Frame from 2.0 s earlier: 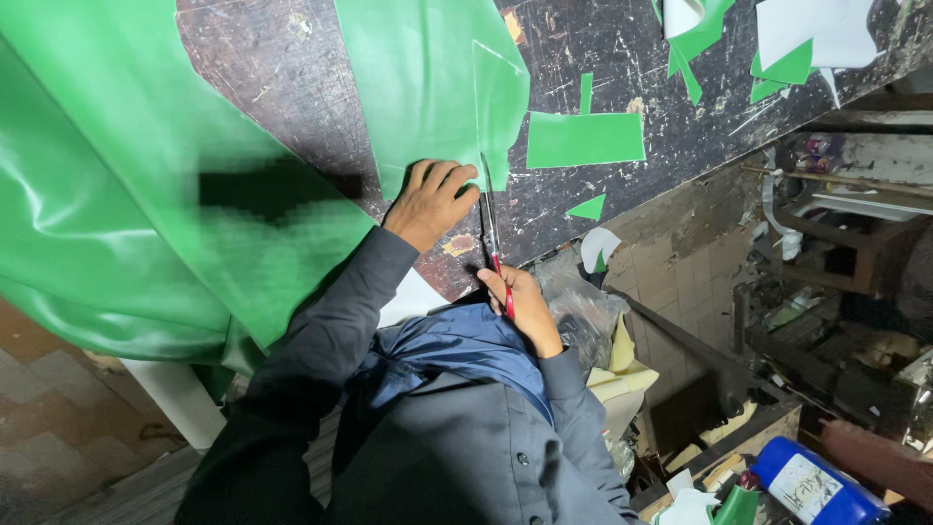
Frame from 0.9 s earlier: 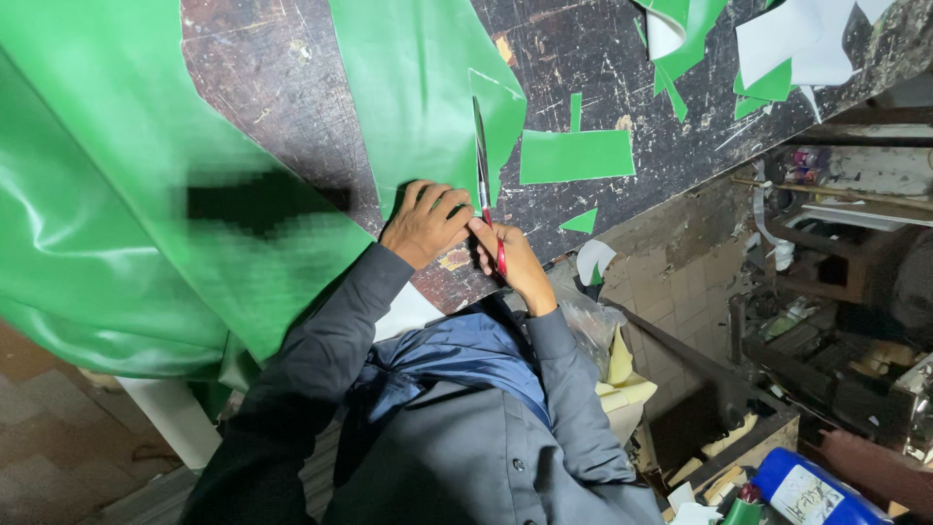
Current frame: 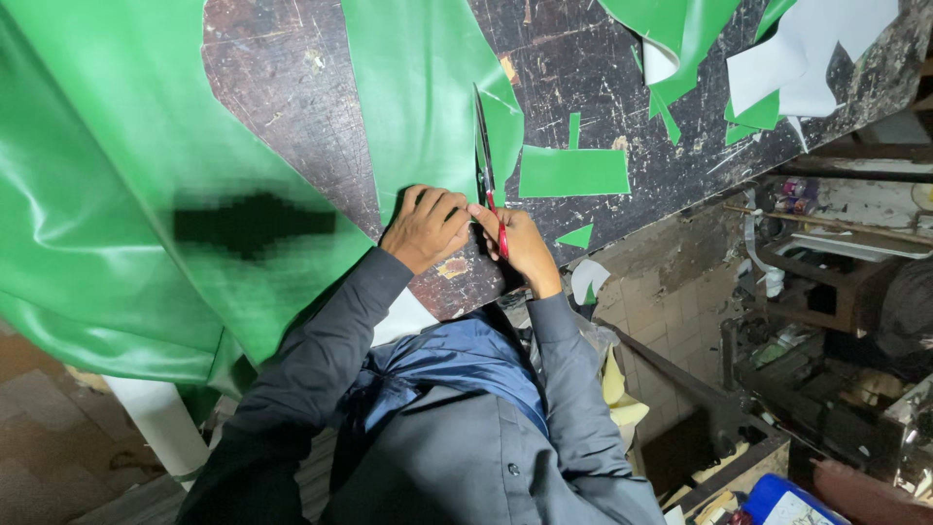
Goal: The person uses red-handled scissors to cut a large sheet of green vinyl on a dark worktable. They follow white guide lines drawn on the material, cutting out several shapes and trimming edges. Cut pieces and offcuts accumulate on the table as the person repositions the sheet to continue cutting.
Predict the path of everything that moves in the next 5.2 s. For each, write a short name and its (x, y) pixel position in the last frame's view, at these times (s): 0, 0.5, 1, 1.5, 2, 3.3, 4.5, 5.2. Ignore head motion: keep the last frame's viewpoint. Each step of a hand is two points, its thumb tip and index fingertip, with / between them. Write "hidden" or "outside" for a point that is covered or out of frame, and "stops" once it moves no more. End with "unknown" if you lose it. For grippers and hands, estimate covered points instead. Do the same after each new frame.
red-handled scissors: (490, 187) (539, 253) (531, 230) (524, 232) (513, 223) (525, 251) (526, 272) (508, 246)
long green vinyl panel: (426, 99) (448, 109) (455, 95) (457, 102) (456, 102) (471, 120) (436, 143) (430, 122)
left hand: (464, 222)/(466, 211) (464, 243)/(466, 227) (478, 233)/(476, 219) (482, 238)/(477, 223) (479, 236)/(477, 226) (385, 237)/(379, 246) (475, 240)/(465, 211) (474, 240)/(474, 221)
right hand: (465, 197)/(478, 232) (556, 286)/(564, 292) (553, 256)/(548, 258) (543, 259)/(551, 264) (533, 252)/(561, 254) (537, 279)/(560, 294) (532, 302)/(541, 316) (508, 280)/(517, 294)

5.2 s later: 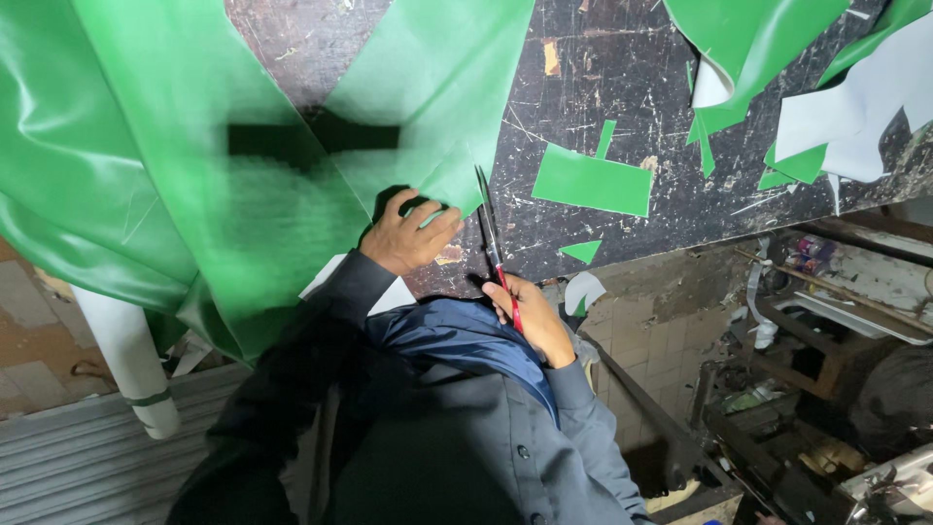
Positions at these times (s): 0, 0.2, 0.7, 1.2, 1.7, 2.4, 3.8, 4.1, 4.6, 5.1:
red-handled scissors: (494, 251) (493, 249) (494, 229) (496, 222) (539, 167) (544, 86) (562, 134) (569, 193) (564, 251) (596, 160)
long green vinyl panel: (430, 102) (432, 104) (429, 102) (429, 98) (432, 85) (435, 47) (453, 87) (476, 131) (461, 95) (461, 81)
tapered green vinyl offcut: hidden hidden hidden hidden hidden (460, 179) (469, 202) (470, 219) (464, 213) (464, 213)
left hand: (457, 239)/(461, 218) (453, 237)/(460, 219) (448, 235)/(459, 224) (451, 234)/(459, 222) (451, 230)/(461, 211) (463, 222)/(462, 213) (475, 243)/(465, 228) (470, 219)/(476, 199) (464, 186)/(477, 147) (479, 193)/(490, 136)
right hand: (485, 287)/(493, 303) (484, 289)/(496, 308) (483, 264)/(497, 286) (493, 263)/(509, 283) (559, 208)/(589, 209) (585, 106)/(608, 76) (613, 166)/(619, 132) (584, 233)/(614, 205) (580, 286)/(609, 271) (574, 219)/(597, 197)

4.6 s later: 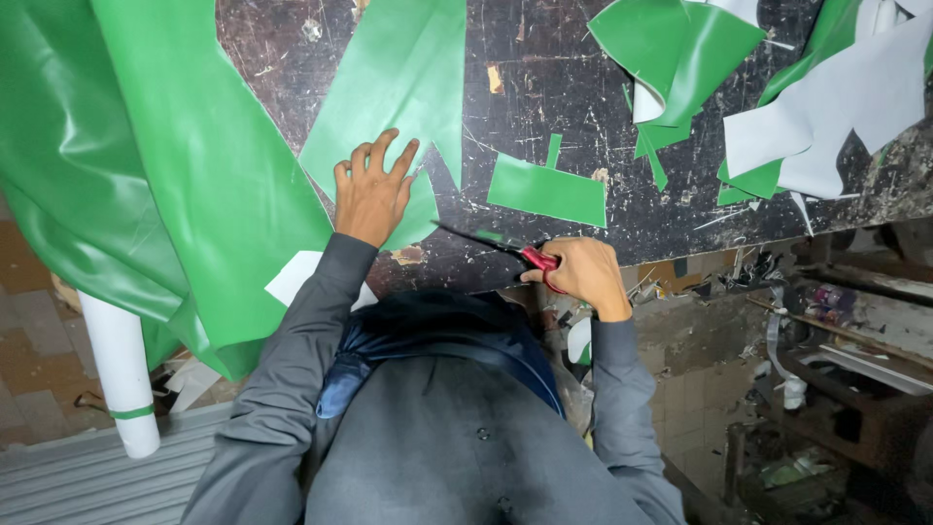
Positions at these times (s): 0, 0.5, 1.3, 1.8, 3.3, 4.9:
red-handled scissors: (513, 251) (532, 159) (588, 79) stops
large green vinyl sheet: (153, 175) (153, 175) (153, 175) (153, 175) (223, 223) hidden
long green vinyl panel: (397, 95) (396, 83) (394, 77) (406, 94) (451, 135) (451, 135)
tapered green vinyl offcut: (415, 213) (415, 213) (483, 281) (693, 216) stops
left hand: (407, 181)/(415, 143) (420, 187)/(424, 131) (422, 177)/(419, 128) (427, 159)/(426, 139) (392, 266)/(367, 259) unknown
right hand: (522, 278)/(552, 264) (512, 212)/(531, 188) (491, 266)/(502, 249) (581, 277)/(608, 266) (580, 126)/(601, 100) (574, 151)/(584, 126)

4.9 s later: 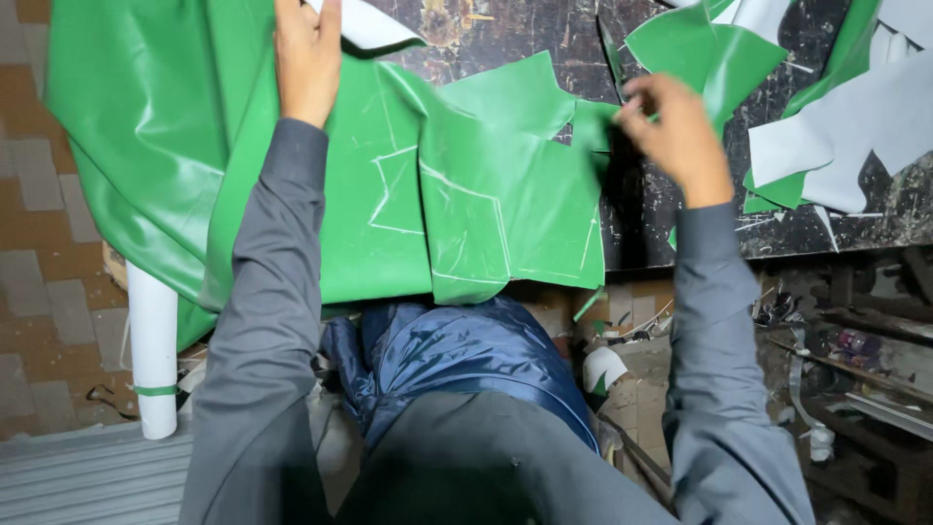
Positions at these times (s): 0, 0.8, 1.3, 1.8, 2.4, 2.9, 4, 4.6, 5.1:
red-handled scissors: (618, 80) (618, 80) (618, 80) (618, 80) (618, 80) (618, 80) (645, 82) (647, 77) (640, 111)
large green vinyl sheet: hidden (378, 175) (371, 183) (360, 184) (385, 174) (388, 115) (353, 130) stops
long green vinyl panel: (510, 99) (516, 87) (574, 114) hidden hidden hidden hidden hidden hidden
right hand: (623, 120)/(633, 100) (563, 93)/(585, 73) (669, 109)/(665, 96) unknown

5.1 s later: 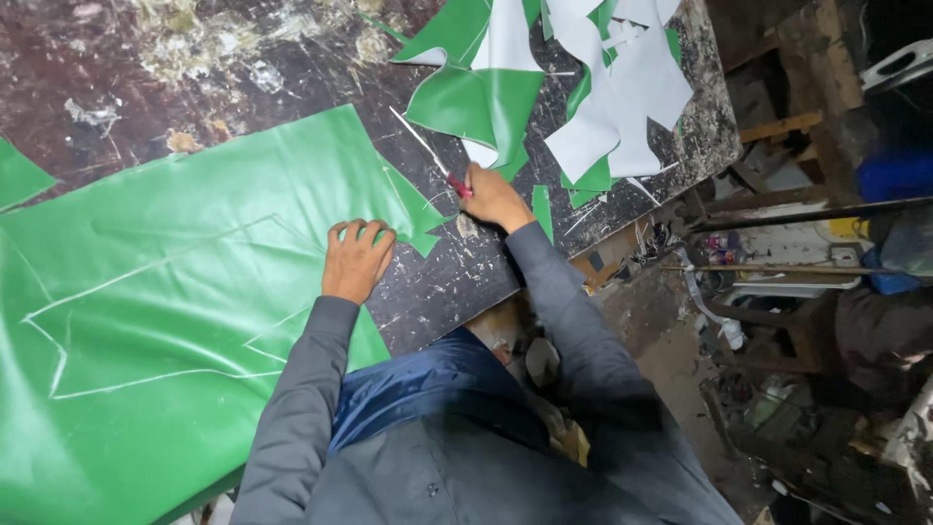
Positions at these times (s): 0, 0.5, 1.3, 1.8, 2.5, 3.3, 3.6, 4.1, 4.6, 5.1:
red-handled scissors: (446, 174) (477, 261) (477, 296) (452, 280) (448, 270) (430, 226) (423, 216) (423, 209) (446, 201) (445, 193)
left hand: (396, 242)/(395, 230) (408, 236)/(400, 226) (410, 236)/(395, 220) (412, 242)/(399, 219) (394, 244)/(407, 226) (405, 240)/(410, 226) stops
right hand: (442, 195)/(452, 172) (479, 289)/(483, 285) (487, 321)/(490, 331) (465, 309)/(467, 324) (443, 291)/(454, 306) (419, 246)/(436, 264) (410, 231)/(425, 251) (419, 227)/(434, 248) (453, 227)/(480, 237) (451, 226)/(481, 227)

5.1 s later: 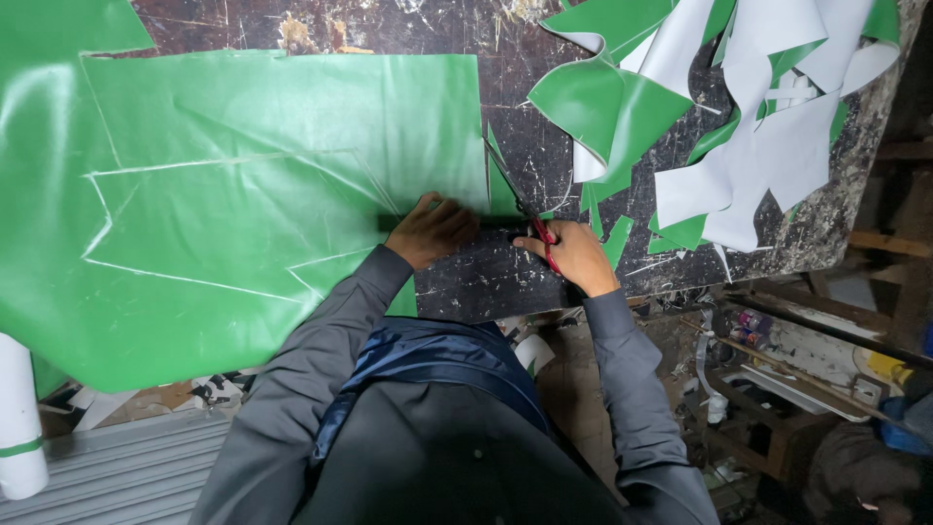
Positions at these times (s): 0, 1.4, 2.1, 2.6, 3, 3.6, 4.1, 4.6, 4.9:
red-handled scissors: (528, 210) (555, 177) (550, 179) (548, 177) (532, 179) (506, 181) (504, 194) (479, 265) (455, 288)
large green vinyl sheet: (204, 211) (204, 211) (204, 211) (204, 211) (204, 211) (204, 211) (204, 211) (245, 243) (219, 235)
narrow green vinyl sliver: hidden hidden hidden hidden (506, 203) (474, 197) (426, 255) hidden hidden
left hand: (453, 233)/(479, 216) (497, 205)/(493, 198) (500, 203)/(498, 206) (500, 208)/(499, 204) (504, 208)/(502, 206) (507, 208)/(502, 205) (428, 242)/(425, 255) (396, 257)/(395, 238) (386, 252)/(385, 240)
right hand: (518, 242)/(546, 253) (591, 190)/(610, 180) (581, 191)/(595, 185) (580, 195)/(599, 179) (562, 197)/(585, 183) (537, 200)/(558, 186) (530, 217)/(559, 201) (491, 299)/(518, 302) (457, 319)/(469, 329)

